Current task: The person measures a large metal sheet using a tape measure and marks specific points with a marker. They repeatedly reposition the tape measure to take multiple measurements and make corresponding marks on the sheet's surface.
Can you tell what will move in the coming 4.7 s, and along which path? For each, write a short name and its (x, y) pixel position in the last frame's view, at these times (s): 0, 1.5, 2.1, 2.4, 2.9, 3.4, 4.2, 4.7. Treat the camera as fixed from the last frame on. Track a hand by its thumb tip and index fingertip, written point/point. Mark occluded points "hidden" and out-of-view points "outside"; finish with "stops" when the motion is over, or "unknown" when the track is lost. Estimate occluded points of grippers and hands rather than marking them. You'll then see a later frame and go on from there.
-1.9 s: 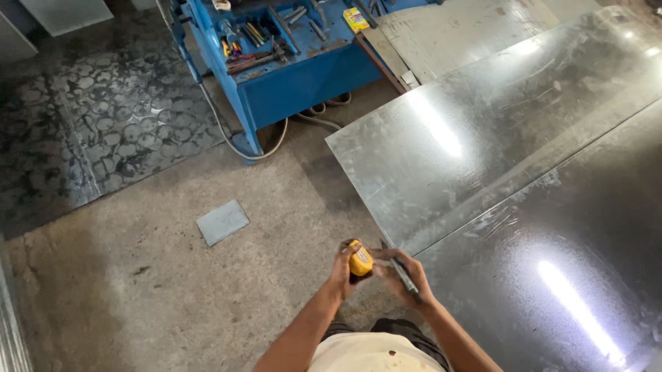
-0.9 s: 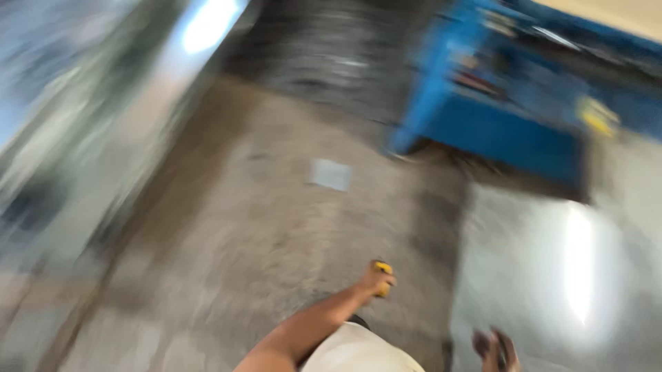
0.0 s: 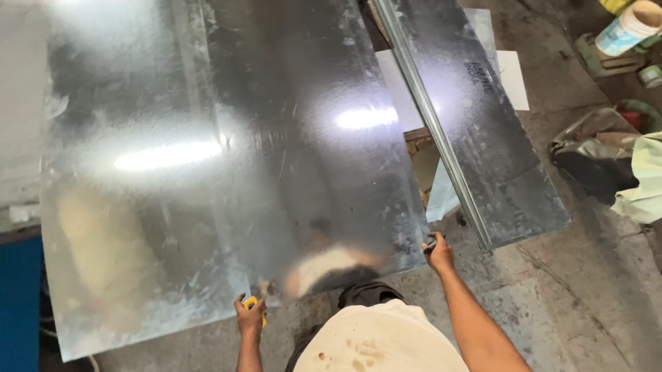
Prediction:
yellow tape measure: (254, 309) (273, 312) (256, 309) (270, 307) (178, 311) (104, 367) (90, 343) (138, 337)
black marker: (429, 244) (460, 242) (437, 239) (444, 223) (368, 220) (308, 249) (312, 265) (334, 265)
large galvanized metal sheet: (308, 145) (350, 123) (316, 126) (301, 123) (177, 139) (85, 210) (137, 189) (172, 182)
left hand: (266, 295)/(249, 287) (288, 298)/(285, 298) (271, 290)/(257, 292) (279, 296)/(264, 290) (187, 301)/(173, 296) (116, 346)/(98, 345) (105, 326)/(82, 333) (148, 312)/(124, 310)
right hand: (421, 239)/(430, 227) (444, 228)/(457, 228) (426, 225)/(433, 231) (424, 203)/(432, 210) (352, 205)/(361, 210) (292, 245)/(298, 249) (301, 264)/(307, 257) (326, 260)/(337, 254)

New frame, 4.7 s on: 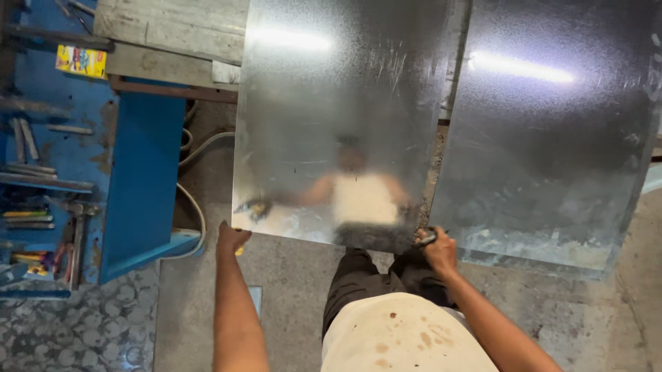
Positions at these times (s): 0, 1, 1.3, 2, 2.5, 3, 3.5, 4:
yellow tape measure: (239, 246) (219, 264) (231, 256) (329, 234) (308, 243) (318, 260) (309, 247) (305, 245)
black marker: (426, 239) (511, 315) (503, 289) (536, 285) (512, 259) (514, 258) (508, 248) (492, 232)
large galvanized metal sheet: (341, 122) (284, 105) (187, 144) stops
large galvanized metal sheet: (550, 134) (550, 134) (550, 134) (501, 151) (456, 149) (465, 156) (450, 138) (430, 127)
left hand: (251, 228)/(230, 220) (240, 235)/(213, 223) (251, 247)/(217, 237) (341, 235)/(330, 221) (320, 230)/(308, 221) (328, 241)/(315, 239) (320, 232)/(303, 224) (313, 233)/(296, 223)
right hand: (422, 232)/(431, 230) (502, 306)/(512, 300) (498, 279)/(506, 278) (524, 269)/(534, 271) (502, 250)/(512, 248) (504, 245)/(532, 243) (498, 231)/(515, 239) (482, 219)/(498, 225)

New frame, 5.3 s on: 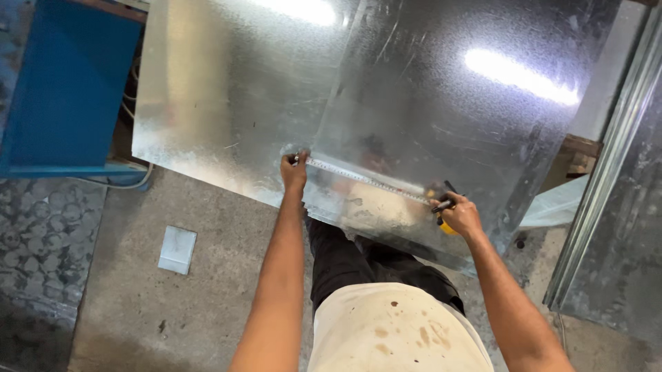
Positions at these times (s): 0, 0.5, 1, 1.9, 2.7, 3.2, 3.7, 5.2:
yellow tape measure: (447, 223) (447, 238) (532, 251) (529, 253) (542, 263) (547, 262) (542, 261) (437, 201)
black marker: (447, 204) (454, 225) (537, 248) (531, 251) (552, 264) (561, 263) (554, 255) (442, 196)
left hand: (307, 150)/(298, 155) (326, 154)/(314, 153) (321, 151)/(314, 148) (335, 161)/(313, 150) (354, 166)/(327, 158) (364, 168)/(336, 157) (412, 185)/(374, 174) (416, 174)/(371, 161)
right hand: (431, 202)/(439, 201) (441, 218)/(453, 219) (520, 235)/(535, 244) (520, 241)/(536, 249) (534, 251)/(557, 263) (542, 249)/(564, 260) (538, 243)/(556, 252) (426, 190)/(441, 189)

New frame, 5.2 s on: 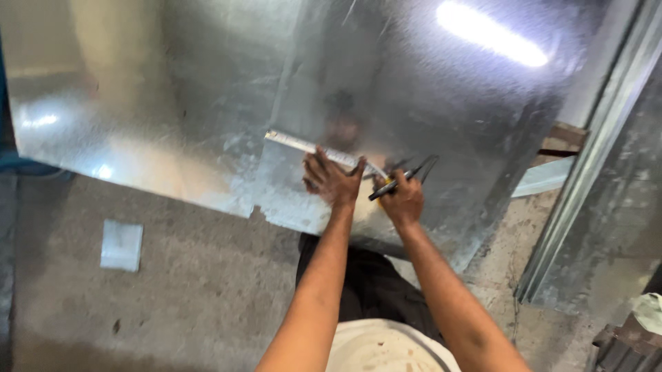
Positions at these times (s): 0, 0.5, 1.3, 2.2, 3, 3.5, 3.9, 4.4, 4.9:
yellow tape measure: (388, 190) (389, 177) (383, 181) (388, 197) (508, 239) (506, 241) (503, 238) (493, 248) (491, 246)
black marker: (393, 185) (393, 181) (388, 183) (406, 187) (514, 242) (514, 244) (512, 240) (507, 235) (504, 225)
left hand: (365, 160)/(315, 149) (364, 156)/(312, 145) (359, 162)/(307, 153) (361, 159)/(307, 146) (351, 166)/(305, 154) (346, 168)/(303, 155) (347, 168)/(304, 154) (347, 166)/(305, 153) (347, 162)/(304, 150)
right hand: (376, 180)/(392, 177) (377, 173)/(395, 174) (374, 177)/(390, 175) (385, 180)/(400, 184) (500, 229)/(516, 238) (499, 234)/(516, 241) (495, 228)/(514, 238) (490, 223)/(509, 233) (487, 216)/(505, 221)

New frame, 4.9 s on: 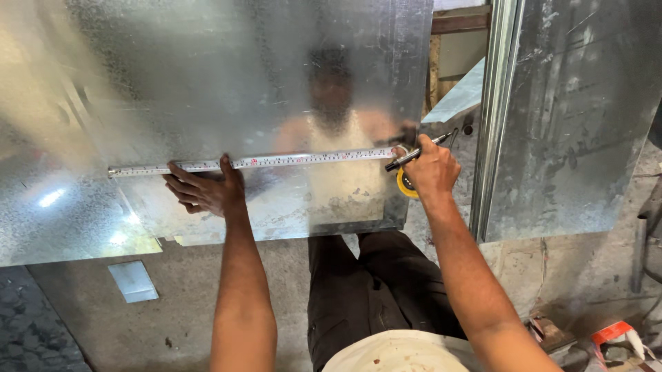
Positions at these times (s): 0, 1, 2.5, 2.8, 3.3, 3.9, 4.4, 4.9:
yellow tape measure: (409, 182) (402, 166) (411, 162) (410, 159) (409, 154) (399, 154) (398, 153) (392, 139)
black marker: (417, 153) (410, 134) (419, 128) (418, 125) (415, 120) (403, 116) (404, 111) (399, 101)
left hand: (225, 153)/(169, 165) (227, 148)/(167, 158) (238, 146)/(184, 156) (239, 144)/(186, 155) (238, 144)/(184, 158) (231, 152)/(180, 166) (224, 161)/(180, 174) (196, 154)/(170, 151)
right hand: (393, 151)/(419, 145) (390, 136)/(411, 124) (392, 134)/(416, 115) (391, 131)/(417, 117) (394, 129)/(418, 110) (385, 122)/(400, 100) (381, 120)/(395, 99) (376, 109)/(398, 96)

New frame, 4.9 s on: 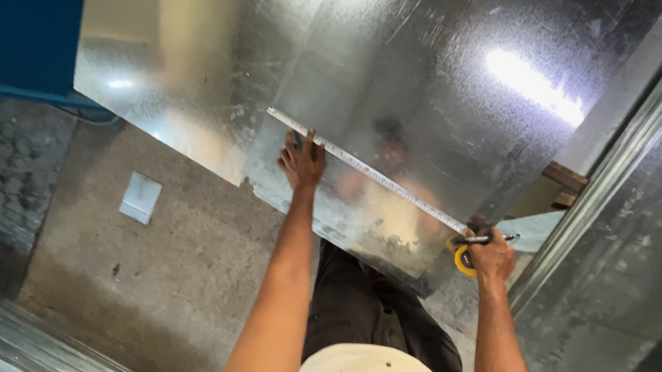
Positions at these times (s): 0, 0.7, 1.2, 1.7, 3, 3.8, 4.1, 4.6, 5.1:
yellow tape measure: (467, 259) (470, 262) (467, 277) (472, 275) (476, 278) (470, 269) (474, 283) stops
black marker: (485, 240) (484, 244) (487, 264) (491, 264) (500, 268) (492, 258) (501, 274) (501, 279) (496, 279)
left hand: (324, 150)/(310, 133) (326, 131)/(292, 98) (330, 144)/(297, 109) (336, 146)/(302, 111) (342, 151)/(306, 121) (384, 189)/(375, 165) (372, 186)/(352, 158) (374, 184)/(340, 156) (405, 225)/(401, 203)
right hand: (466, 231)/(485, 237) (471, 235)/(491, 240) (469, 251)/(489, 262) (474, 250)/(498, 260) (481, 254)/(502, 264) (478, 248)/(498, 260) (481, 258)/(503, 271) (481, 264)/(502, 280) (477, 262)/(496, 281)

